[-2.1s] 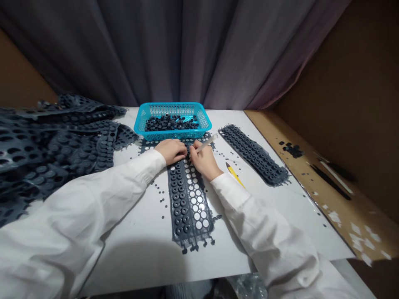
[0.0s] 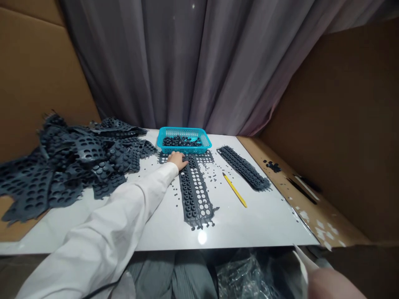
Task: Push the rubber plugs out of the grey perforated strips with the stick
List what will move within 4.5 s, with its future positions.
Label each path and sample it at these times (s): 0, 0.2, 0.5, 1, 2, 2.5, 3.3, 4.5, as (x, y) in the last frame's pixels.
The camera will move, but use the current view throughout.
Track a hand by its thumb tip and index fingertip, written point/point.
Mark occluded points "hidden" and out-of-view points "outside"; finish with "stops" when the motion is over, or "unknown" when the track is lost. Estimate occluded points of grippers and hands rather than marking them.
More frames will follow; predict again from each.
grey perforated rubber strip: (195, 191) (195, 190) (209, 163) (188, 171) (185, 186) stops
white wrapped stick with blade tip: hidden (326, 272) (248, 215) (228, 165) (212, 184) (206, 184) (190, 178) (196, 182)
left hand: (188, 163)/(185, 159) (190, 158)/(189, 157) (205, 137)/(201, 136) (179, 187)/(172, 176) (180, 198)/(183, 194) (181, 197)/(183, 196) (180, 197)/(179, 195) (179, 190)/(178, 190)

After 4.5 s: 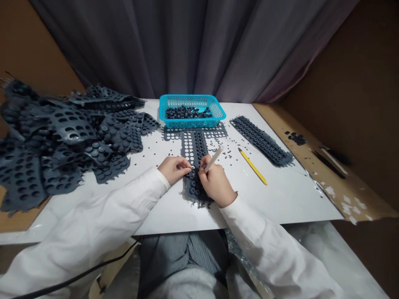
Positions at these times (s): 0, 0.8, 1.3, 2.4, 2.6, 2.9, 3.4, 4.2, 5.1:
white wrapped stick with blade tip: (212, 161) (232, 164) (237, 166) (231, 173) (232, 176) (233, 181) (234, 183) (234, 186) (246, 183)
left hand: (191, 170)/(190, 170) (190, 164)/(189, 161) (187, 161)/(186, 164) (188, 165)/(189, 166) (190, 167)/(189, 167) (190, 167)/(189, 168) (190, 167)/(190, 167) (191, 168)/(190, 167) (186, 171)/(187, 166)
right hand: (203, 168)/(198, 166) (208, 164)/(211, 165) (210, 163)/(213, 165) (204, 171)/(201, 167) (201, 173)/(200, 172) (200, 173)/(200, 173) (200, 173)/(201, 174) (201, 175)/(201, 173) (209, 166)/(211, 167)

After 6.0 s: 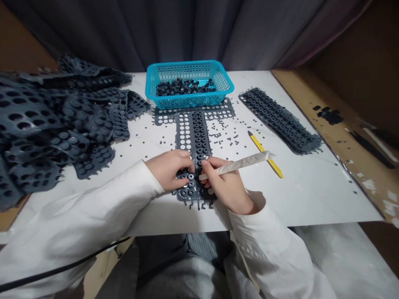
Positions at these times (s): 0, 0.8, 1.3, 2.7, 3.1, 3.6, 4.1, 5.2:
white wrapped stick with blade tip: (234, 167) (216, 157) (220, 161) (245, 193) (242, 195) (237, 195) (235, 196) (220, 147)
right hand: (203, 161)/(205, 176) (199, 160)/(198, 173) (198, 161)/(202, 176) (204, 186)/(199, 185) (201, 185)/(196, 184) (198, 185)/(197, 188) (198, 185)/(197, 188) (193, 154)/(205, 165)

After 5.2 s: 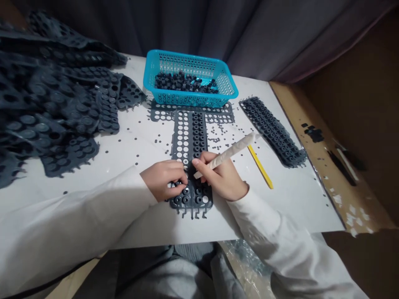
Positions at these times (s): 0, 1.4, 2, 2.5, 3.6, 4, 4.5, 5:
white wrapped stick with blade tip: (223, 156) (231, 172) (230, 171) (229, 171) (254, 166) (208, 203) stops
left hand: (185, 182)/(186, 185) (187, 183)/(185, 184) (186, 181)/(182, 187) (184, 183)/(184, 187) (183, 181)/(184, 176) stops
right hand: (194, 160)/(205, 173) (197, 166)/(208, 180) (198, 165)/(209, 178) (198, 165)/(208, 179) (209, 162)/(207, 166) (189, 186)/(198, 187) (194, 186)/(201, 188) (194, 188)/(200, 189)

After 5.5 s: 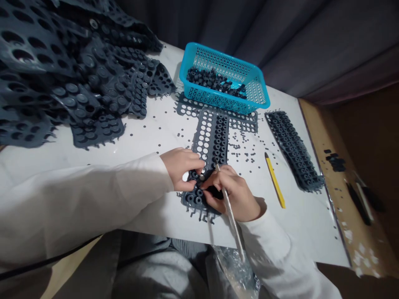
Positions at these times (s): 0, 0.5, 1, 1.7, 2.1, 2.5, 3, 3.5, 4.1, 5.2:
white wrapped stick with blade tip: (230, 212) (225, 208) (219, 204) (211, 203) (215, 200) (238, 193) (252, 197) (269, 195) (313, 210) (300, 211)
small dark rubber plug: hidden hidden hidden hidden hidden (206, 174) (212, 171) (223, 167) (261, 166) (251, 167)
left hand: (194, 179)/(198, 175) (194, 180)/(197, 175) (194, 180)/(197, 176) (195, 182)/(199, 178) (197, 184)/(198, 176) (198, 183)/(199, 174) (209, 175)/(204, 174) (210, 111)/(213, 104) (248, 151)/(253, 139) (236, 166)/(243, 163)
right hand: (210, 191)/(221, 193) (209, 191)/(219, 192) (207, 187)/(213, 186) (206, 187)/(206, 182) (207, 184)/(209, 183) (212, 176)/(232, 176) (215, 179)/(244, 174) (229, 171)/(252, 167) (267, 173)/(290, 171) (260, 173)/(293, 179)

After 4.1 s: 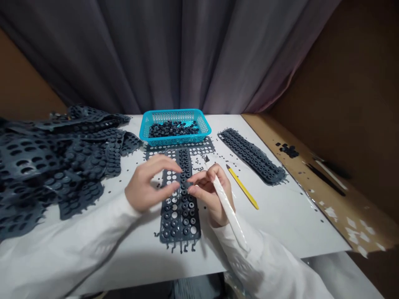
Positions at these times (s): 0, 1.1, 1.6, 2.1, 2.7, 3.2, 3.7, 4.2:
white wrapped stick with blade tip: (226, 204) (217, 208) (208, 206) (217, 203) (214, 191) (216, 196) (208, 210) (205, 210)
left hand: (178, 178)/(180, 169) (177, 190)/(178, 187) (178, 192)/(179, 188) (178, 191)/(177, 190) (178, 195)/(179, 190) (178, 193)/(180, 187) (177, 190)/(179, 184) (180, 189)/(179, 183)
right hand: (187, 189)/(211, 181) (187, 190)/(208, 187) (180, 201)/(202, 188) (181, 200)/(204, 184) (188, 191)/(198, 183) (181, 191)/(197, 183) (180, 192)/(201, 188) (182, 189)/(201, 189)

